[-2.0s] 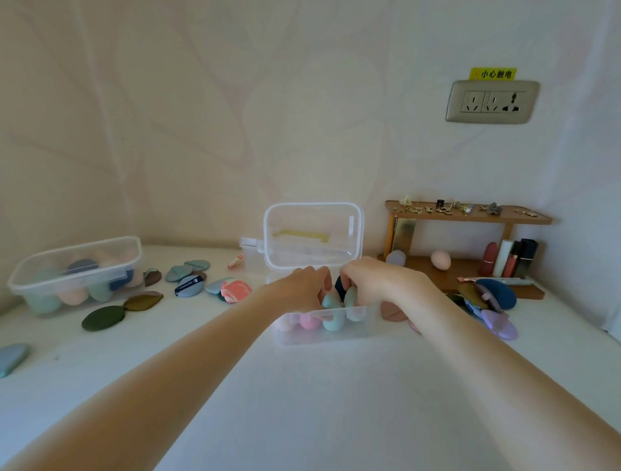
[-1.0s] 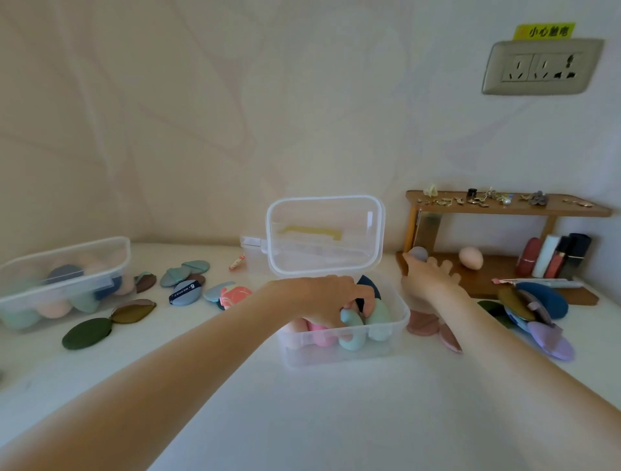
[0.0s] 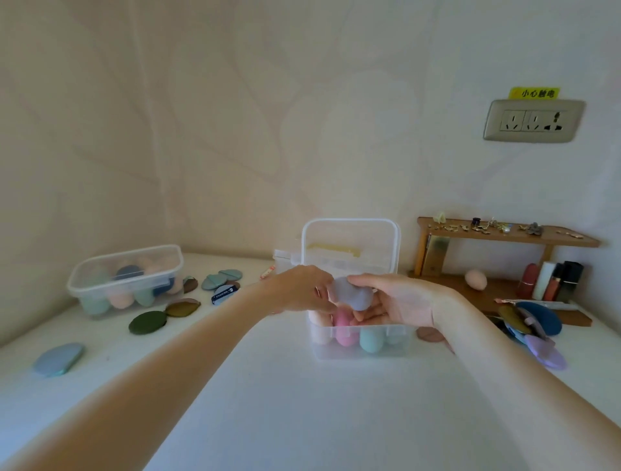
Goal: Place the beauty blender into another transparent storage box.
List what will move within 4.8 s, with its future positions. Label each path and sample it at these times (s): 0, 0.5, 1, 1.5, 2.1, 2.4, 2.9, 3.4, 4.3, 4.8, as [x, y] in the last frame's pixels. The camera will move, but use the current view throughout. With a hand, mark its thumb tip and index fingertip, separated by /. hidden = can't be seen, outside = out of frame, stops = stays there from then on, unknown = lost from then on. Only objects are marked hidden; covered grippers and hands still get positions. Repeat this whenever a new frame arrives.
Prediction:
lavender gourd-shaped makeup sponge: [350, 293] [339, 313] [330, 327] [325, 339] [329, 333] stops
peach egg-shaped makeup sponge: [475, 279] [475, 279] [475, 279] [475, 279] hidden hidden hidden [427, 272] [352, 322] [351, 336]
left hand: [337, 311]/[329, 306] [319, 320]/[325, 306] [319, 305]/[323, 309] [322, 304]/[323, 307] [359, 284]/[366, 289] [412, 285]/[420, 291] [418, 286]/[423, 293] [373, 283]/[379, 288] [344, 321]/[342, 317] [342, 318]/[331, 325]
right hand: [344, 281]/[337, 294] [327, 296]/[332, 319] [332, 330]/[325, 327] [326, 341]/[330, 336] [394, 260]/[386, 267] [456, 276]/[450, 273] [459, 284]/[464, 279] [415, 269]/[420, 260] [353, 330]/[343, 322] [345, 343]/[344, 328]

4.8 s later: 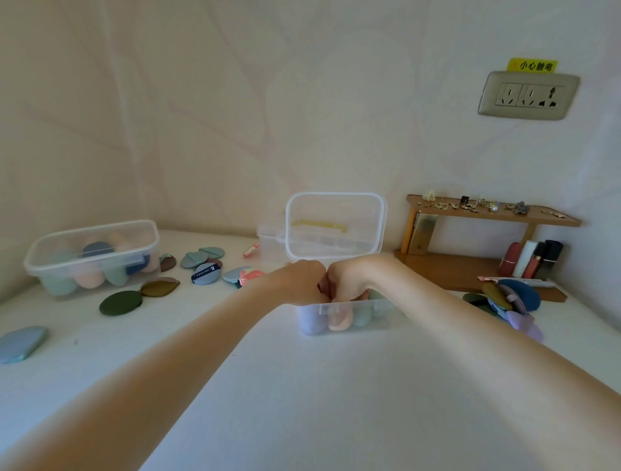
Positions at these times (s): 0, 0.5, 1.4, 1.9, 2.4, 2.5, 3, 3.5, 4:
blue teardrop makeup sponge: [521, 293] [521, 293] hidden hidden [523, 289] [524, 288] [484, 282] [460, 291] [412, 248]
left hand: [330, 296]/[319, 304] [333, 293]/[333, 293] [405, 271]/[413, 278] [427, 278]/[436, 287] [463, 290]/[470, 298] [468, 291]/[473, 298] [428, 270]/[438, 277] [415, 263]/[425, 269] [346, 270]/[349, 274]
right hand: [332, 321]/[332, 306] [336, 312]/[337, 305] [491, 292]/[480, 281] [510, 281]/[502, 270] [515, 298]/[507, 308] [523, 296]/[508, 299] [519, 264]/[518, 260] [459, 294]/[448, 268] [401, 233]/[392, 238]

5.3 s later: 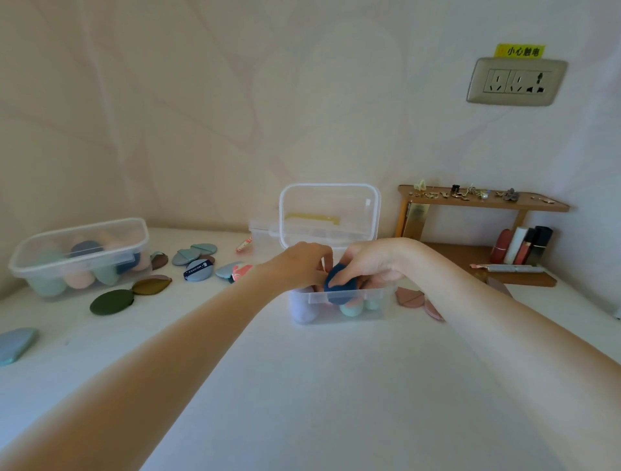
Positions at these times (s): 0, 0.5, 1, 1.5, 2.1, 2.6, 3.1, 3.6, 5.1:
blue teardrop makeup sponge: [340, 285] [324, 295] [323, 301] stops
clear storage box with white-rimmed lid: [338, 295] [338, 295] [338, 295] [338, 295] [338, 295] [338, 295] [338, 295] [338, 295] [338, 282]
left hand: [332, 276]/[331, 269] [313, 278]/[319, 279] [297, 280]/[323, 277] [300, 279]/[316, 279] [334, 284]/[340, 286] [338, 288]/[335, 292] [329, 256]/[334, 256] [348, 280]/[350, 284] [285, 203]/[294, 191]
right hand: [327, 287]/[326, 288] [307, 290]/[323, 288] [319, 310]/[324, 292] [340, 258]/[338, 262] [345, 298]/[339, 283] [345, 294]/[346, 287] [365, 262]/[358, 254] [363, 276]/[361, 266] [379, 194]/[368, 193]

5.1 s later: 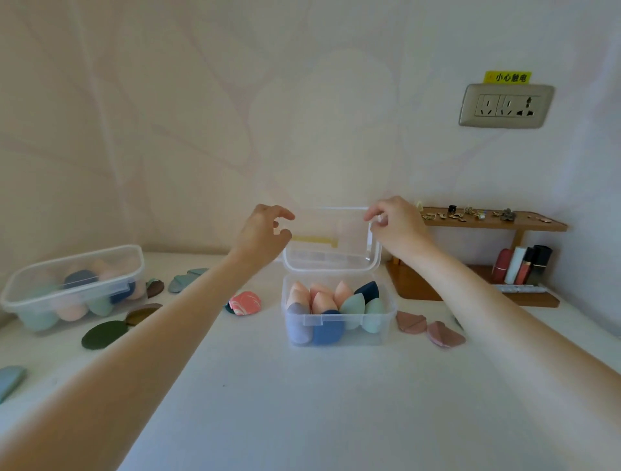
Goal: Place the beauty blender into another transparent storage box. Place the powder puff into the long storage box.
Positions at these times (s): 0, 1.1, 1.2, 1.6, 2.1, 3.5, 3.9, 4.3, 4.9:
clear storage box with white-rimmed lid: [338, 309] [330, 310] [329, 309] [326, 306] [276, 240] [124, 225] stops
brown puff with light blue ribbon: [153, 287] [153, 287] [153, 287] [153, 287] hidden [166, 285] [188, 309] [196, 323] [196, 323]
pink and white patterned puff: [241, 270] [241, 270] [241, 270] [241, 270] [241, 270] [241, 270] [237, 276] [233, 283] [226, 296]
left hand: [283, 229]/[291, 217] [313, 327]/[308, 305] [316, 320]/[303, 307] [304, 319]/[298, 297] [241, 267]/[234, 239] [82, 270]/[81, 266] [127, 251]/[130, 251] [180, 282]/[192, 261] [193, 264]/[194, 259]
right hand: [376, 219]/[365, 217] [351, 333]/[369, 316] [342, 329]/[368, 318] [360, 312]/[353, 293] [303, 256]/[306, 226] [161, 289]/[161, 287] [183, 281]/[180, 288] [225, 274]/[230, 256] [226, 293]/[232, 298]

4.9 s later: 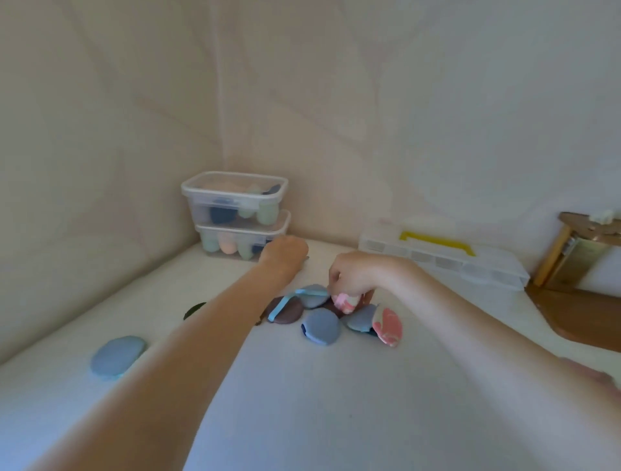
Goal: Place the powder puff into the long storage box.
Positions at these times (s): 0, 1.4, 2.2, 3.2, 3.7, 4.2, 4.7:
long clear box with yellow handle: [440, 263] [430, 302] [417, 311] [435, 331] stops
light blue puff with ribbon: hidden [375, 348] [374, 287] [349, 325] [354, 330] [358, 346] [364, 367]
light blue puff with ribbon: [312, 295] [312, 295] [312, 295] [312, 295] [395, 371] [364, 304] [371, 366]
pink and white patterned puff: [345, 301] [447, 400] stops
left hand: [296, 251]/[295, 245] [385, 324]/[350, 260] [371, 330]/[335, 257] [352, 314]/[344, 300] [351, 313]/[343, 298] [351, 314]/[345, 301] [353, 312]/[354, 295]
right hand: [338, 294]/[343, 299] [431, 214]/[438, 202] [387, 286]/[379, 281] [385, 324]/[377, 338] [400, 349]/[386, 339] [367, 281]/[364, 277] [407, 300]/[402, 313]

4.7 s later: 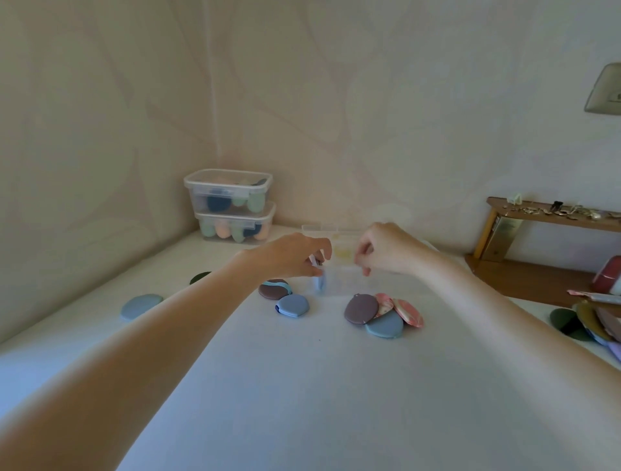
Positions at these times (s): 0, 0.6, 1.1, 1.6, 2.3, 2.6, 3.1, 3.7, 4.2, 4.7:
blue puff with black ribbon: [292, 306] [292, 306] [292, 306] [292, 306] [292, 306] [289, 304] [356, 242] [346, 276] stops
mauve-brown round puff: [361, 309] [328, 242] [327, 266] [329, 271] [329, 272] [329, 272] [329, 272] hidden hidden hidden
pink and white patterned puff: [382, 304] [382, 304] [382, 304] [382, 304] [382, 304] [382, 304] [382, 304] [382, 304] [373, 298] [358, 249]
left hand: [322, 270]/[324, 259] [322, 266]/[323, 263] [322, 271]/[322, 264] [318, 275]/[323, 253] [285, 255]/[291, 249] [280, 289]/[278, 279] [306, 250]/[313, 241] [329, 268]/[347, 248] [334, 271]/[351, 259] [335, 271]/[357, 258]
right hand: [360, 258]/[358, 268] [333, 229]/[332, 223] [324, 250]/[321, 251] [325, 260]/[321, 257] [325, 228]/[313, 232] [290, 302]/[289, 298] [361, 235]/[360, 230] [360, 250]/[346, 259] [362, 300]/[378, 297] [361, 241]/[358, 239]

